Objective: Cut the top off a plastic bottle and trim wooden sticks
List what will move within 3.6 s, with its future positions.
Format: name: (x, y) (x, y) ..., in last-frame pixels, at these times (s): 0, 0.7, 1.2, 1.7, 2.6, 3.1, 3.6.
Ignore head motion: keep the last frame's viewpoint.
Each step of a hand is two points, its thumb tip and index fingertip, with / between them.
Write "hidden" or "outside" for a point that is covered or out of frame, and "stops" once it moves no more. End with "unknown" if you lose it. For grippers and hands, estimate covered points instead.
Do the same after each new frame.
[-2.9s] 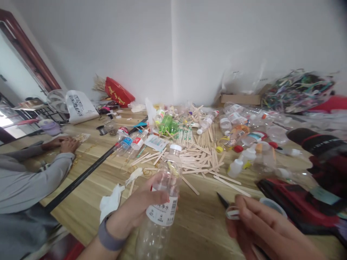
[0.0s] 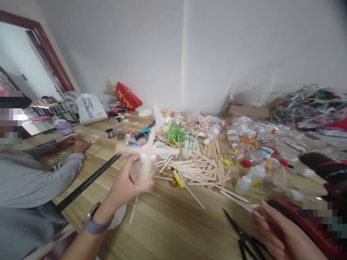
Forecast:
clear plastic bottle with wooden stick propeller: (143, 166) (143, 169) (172, 183) (174, 182) (151, 179) (160, 179) (157, 189)
small white plastic pull ring: (257, 210) hidden hidden hidden hidden (250, 221) (261, 235)
left hand: (154, 181)/(146, 157) (148, 179)/(142, 157) (173, 191)/(169, 164) (175, 188)/(172, 164) (155, 187)/(151, 166) (159, 171)/(165, 159) (143, 174)/(170, 170)

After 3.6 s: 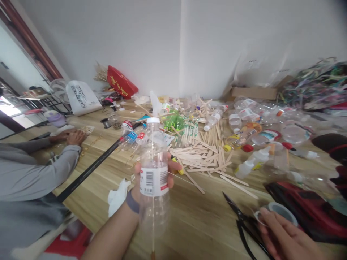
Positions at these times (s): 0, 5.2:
clear plastic bottle with wooden stick propeller: (154, 181) (167, 182)
small white plastic pull ring: (261, 217) (269, 216)
left hand: (137, 166)/(168, 159) (176, 186)/(172, 162)
right hand: (254, 208)/(261, 233) (271, 213)/(274, 242)

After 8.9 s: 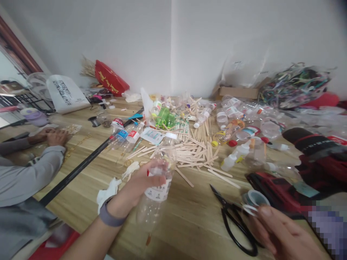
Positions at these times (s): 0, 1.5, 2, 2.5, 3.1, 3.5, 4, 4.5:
clear plastic bottle with wooden stick propeller: (157, 184) (153, 181) (166, 184) (173, 188) (168, 188) (169, 188) (171, 186) (162, 174)
small white plastic pull ring: (250, 210) hidden (220, 195) (207, 187) (228, 194) (224, 189) (216, 186) (206, 186)
left hand: (168, 179)/(166, 166) (160, 185)/(159, 164) (178, 188)/(172, 165) (186, 193)/(181, 173) (181, 190)/(175, 170) (180, 185)/(178, 170) (177, 177)/(180, 171) (157, 161)/(168, 159)

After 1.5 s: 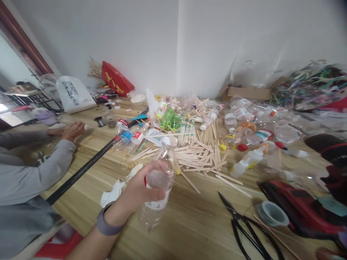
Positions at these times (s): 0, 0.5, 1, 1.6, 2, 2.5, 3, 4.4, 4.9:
clear plastic bottle with wooden stick propeller: (158, 188) (173, 192) (180, 197) (175, 196) (176, 197) (177, 193) (168, 180) (163, 176) (168, 178)
small white plastic pull ring: hidden (234, 209) (219, 200) (243, 208) (240, 204) (228, 197) (216, 195) (202, 172) (202, 172)
left hand: (166, 193)/(165, 169) (186, 199)/(179, 172) (195, 205)/(189, 180) (189, 201)/(182, 177) (188, 195)/(185, 177) (184, 185)/(187, 177) (162, 166)/(174, 164) (160, 167)/(163, 161) (164, 170)/(170, 160)

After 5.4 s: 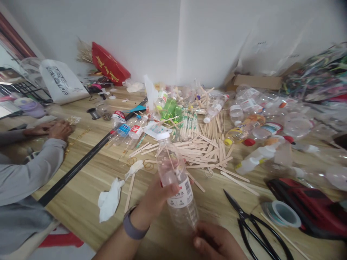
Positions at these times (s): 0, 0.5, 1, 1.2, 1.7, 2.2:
clear plastic bottle with wooden stick propeller: (178, 188) (183, 203) (180, 199) (178, 197) (179, 201) (168, 179)
left hand: (178, 184)/(181, 163) (188, 204)/(192, 176) (184, 200)/(189, 176) (180, 196)/(188, 173) (173, 192)/(192, 183) (164, 173)/(170, 161)

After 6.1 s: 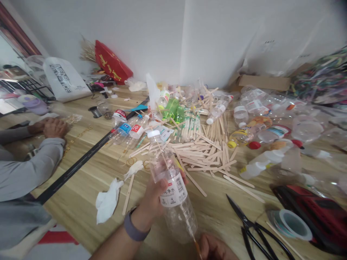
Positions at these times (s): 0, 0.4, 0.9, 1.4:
clear plastic bottle with wooden stick propeller: (172, 189) (172, 189) (171, 189) (178, 195)
left hand: (165, 179)/(173, 166) (166, 179)/(174, 167) (164, 179)/(174, 160) (178, 186)/(184, 169)

